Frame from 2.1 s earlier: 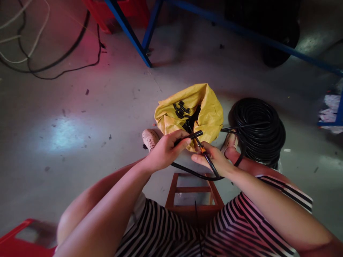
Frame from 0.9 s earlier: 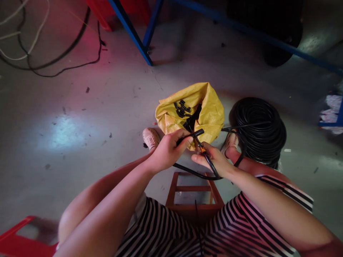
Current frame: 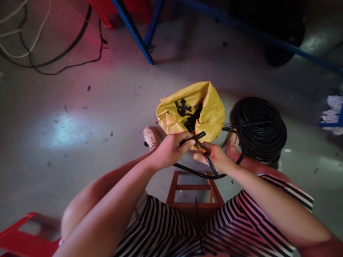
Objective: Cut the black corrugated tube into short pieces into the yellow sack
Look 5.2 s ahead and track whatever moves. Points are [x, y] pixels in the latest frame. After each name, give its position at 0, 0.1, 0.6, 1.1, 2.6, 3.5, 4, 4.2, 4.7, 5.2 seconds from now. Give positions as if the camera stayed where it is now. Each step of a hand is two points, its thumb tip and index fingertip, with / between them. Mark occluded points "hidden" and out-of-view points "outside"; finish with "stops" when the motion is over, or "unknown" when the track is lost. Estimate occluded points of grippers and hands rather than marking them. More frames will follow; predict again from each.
black corrugated tube: [192, 138] [192, 138] [193, 138] [190, 137] [193, 131] [195, 134] [195, 135] [197, 138] [196, 140] [190, 137]
left hand: [194, 141]/[192, 147] [194, 141]/[191, 146] [196, 141]/[193, 147] [193, 139]/[190, 146] [192, 134]/[187, 142] [194, 136]/[194, 141] [195, 139]/[195, 142] [197, 141]/[196, 145] [195, 145]/[197, 146] [193, 139]/[191, 144]

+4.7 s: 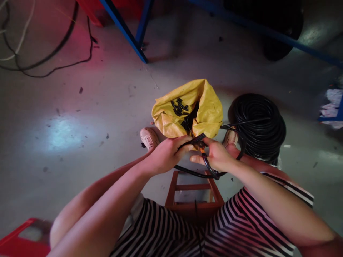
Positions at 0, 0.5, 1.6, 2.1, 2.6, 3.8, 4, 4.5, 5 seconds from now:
black corrugated tube: [193, 141] [187, 138] [181, 176] [186, 140] [184, 182] [191, 146] [192, 132] [189, 132] [190, 135]
black and orange scissors: [203, 152] [200, 150] [196, 145] [200, 148] [200, 144] [211, 133] [215, 129] [203, 149] [203, 149]
left hand: [192, 146]/[193, 147] [189, 141]/[188, 145] [186, 136]/[182, 143] [191, 142]/[188, 148] [188, 137]/[182, 145] [199, 150]/[197, 146] [189, 137]/[189, 142] [189, 137]/[188, 140] [192, 139]/[193, 140]
right hand: [190, 160]/[197, 149] [188, 155]/[201, 154] [186, 150]/[199, 155] [188, 153]/[196, 151] [189, 150]/[203, 151] [196, 139]/[200, 139] [201, 135]/[206, 135] [192, 156]/[198, 154] [192, 155]/[198, 153]

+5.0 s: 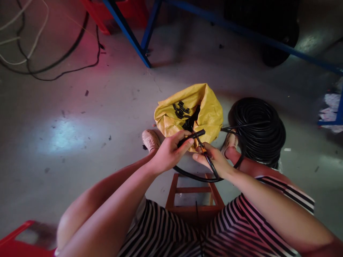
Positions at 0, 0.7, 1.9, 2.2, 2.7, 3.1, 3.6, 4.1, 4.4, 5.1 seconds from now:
black corrugated tube: [192, 136] [192, 136] [189, 141] [192, 148] [191, 134] [191, 137] [192, 141] [190, 138] [188, 142] [192, 132]
black and orange scissors: [204, 150] [204, 150] [203, 148] [210, 142] [204, 151] [203, 151] [203, 152] [202, 151] [201, 149] [214, 136]
left hand: [193, 140]/[194, 141] [194, 140]/[194, 141] [194, 145]/[193, 149] [197, 150]/[197, 151] [189, 136]/[187, 141] [192, 139]/[192, 143] [194, 144]/[192, 147] [191, 141]/[190, 144] [192, 143]/[191, 146] [190, 137]/[189, 143]
right hand: [193, 156]/[199, 154] [192, 155]/[199, 154] [192, 153]/[202, 151] [195, 148]/[201, 145] [192, 157]/[198, 154] [190, 158]/[198, 154] [190, 160]/[198, 154] [190, 156]/[202, 157] [190, 155]/[204, 158] [200, 143]/[205, 143]

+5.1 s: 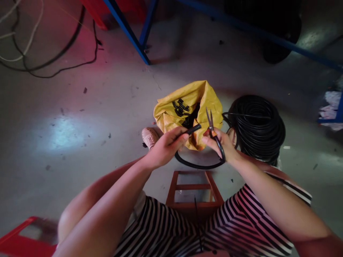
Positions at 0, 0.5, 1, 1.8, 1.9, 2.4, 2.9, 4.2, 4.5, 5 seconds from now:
black corrugated tube: [191, 130] [191, 133] [191, 133] [192, 139] [191, 139] [190, 144] [191, 126] [192, 132] [192, 132] [195, 141]
black and orange scissors: [213, 133] [203, 147] [203, 147] [203, 150] [202, 150] [207, 140] hidden [205, 147] [205, 147] [205, 151]
left hand: [190, 135]/[189, 141] [191, 137]/[190, 142] [192, 137]/[191, 142] [194, 143]/[193, 147] [193, 142]/[192, 147] [194, 149]/[195, 142] [189, 133]/[185, 142] [193, 136]/[192, 139] [194, 136]/[193, 141] [197, 144]/[196, 148]
right hand: [200, 140]/[205, 140] [191, 154]/[196, 149] [191, 154]/[197, 150] [191, 157]/[195, 149] [190, 156]/[196, 151] [192, 149]/[199, 146] unknown

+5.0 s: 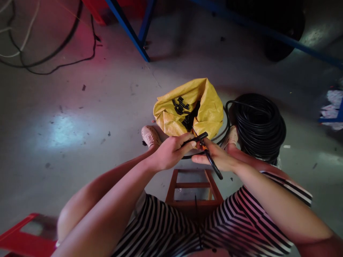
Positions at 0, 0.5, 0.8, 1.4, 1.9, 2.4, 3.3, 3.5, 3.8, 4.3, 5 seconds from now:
black corrugated tube: [195, 139] [187, 134] [189, 135] [190, 125] [192, 130] [193, 132] [193, 137] [190, 135] [188, 134] [190, 137] [191, 144]
black and orange scissors: [205, 150] [202, 144] [206, 140] [209, 141] [205, 145] [205, 146] [205, 148] [203, 147] [201, 146] [202, 146] [208, 136]
left hand: [197, 142]/[196, 146] [192, 136]/[188, 144] [192, 139]/[189, 141] [187, 131]/[186, 137] [191, 135]/[190, 139] [192, 136]/[192, 139] [194, 141]/[192, 146] [192, 138]/[189, 145] [190, 137]/[186, 143] [192, 139]/[190, 144] [196, 145]/[194, 145]
right hand: [191, 158]/[195, 148] [191, 152]/[201, 152] [193, 146]/[200, 145] [197, 145]/[203, 145] [193, 151]/[199, 149] [193, 151]/[199, 149] [191, 154]/[198, 150] [191, 153]/[202, 152] [191, 152]/[203, 154] [191, 151]/[202, 153] [193, 145]/[199, 144]

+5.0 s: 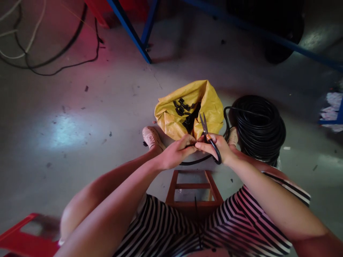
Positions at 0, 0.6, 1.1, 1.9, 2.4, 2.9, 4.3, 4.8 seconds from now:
black corrugated tube: [192, 145] [201, 151] [198, 165] [206, 164] [198, 170] [207, 228] [188, 169] [186, 158]
black and orange scissors: [208, 137] [233, 131] [224, 151] [233, 160] [220, 161] [192, 141] hidden [216, 144]
yellow sack: [189, 112] [189, 112] [189, 112] [189, 112] [189, 112] [191, 114] [191, 133] [192, 134]
left hand: [196, 145]/[195, 146] [201, 161]/[195, 170] [198, 173]/[195, 171] [208, 171]/[205, 160] [201, 176]/[195, 176] [209, 242]/[208, 233] [173, 133]/[185, 139] [176, 129]/[175, 127]
right hand: [193, 146]/[199, 145] [211, 136]/[213, 138] [202, 163]/[208, 157] [213, 165]/[217, 160] [204, 167]/[208, 163] [188, 144]/[192, 139] unknown

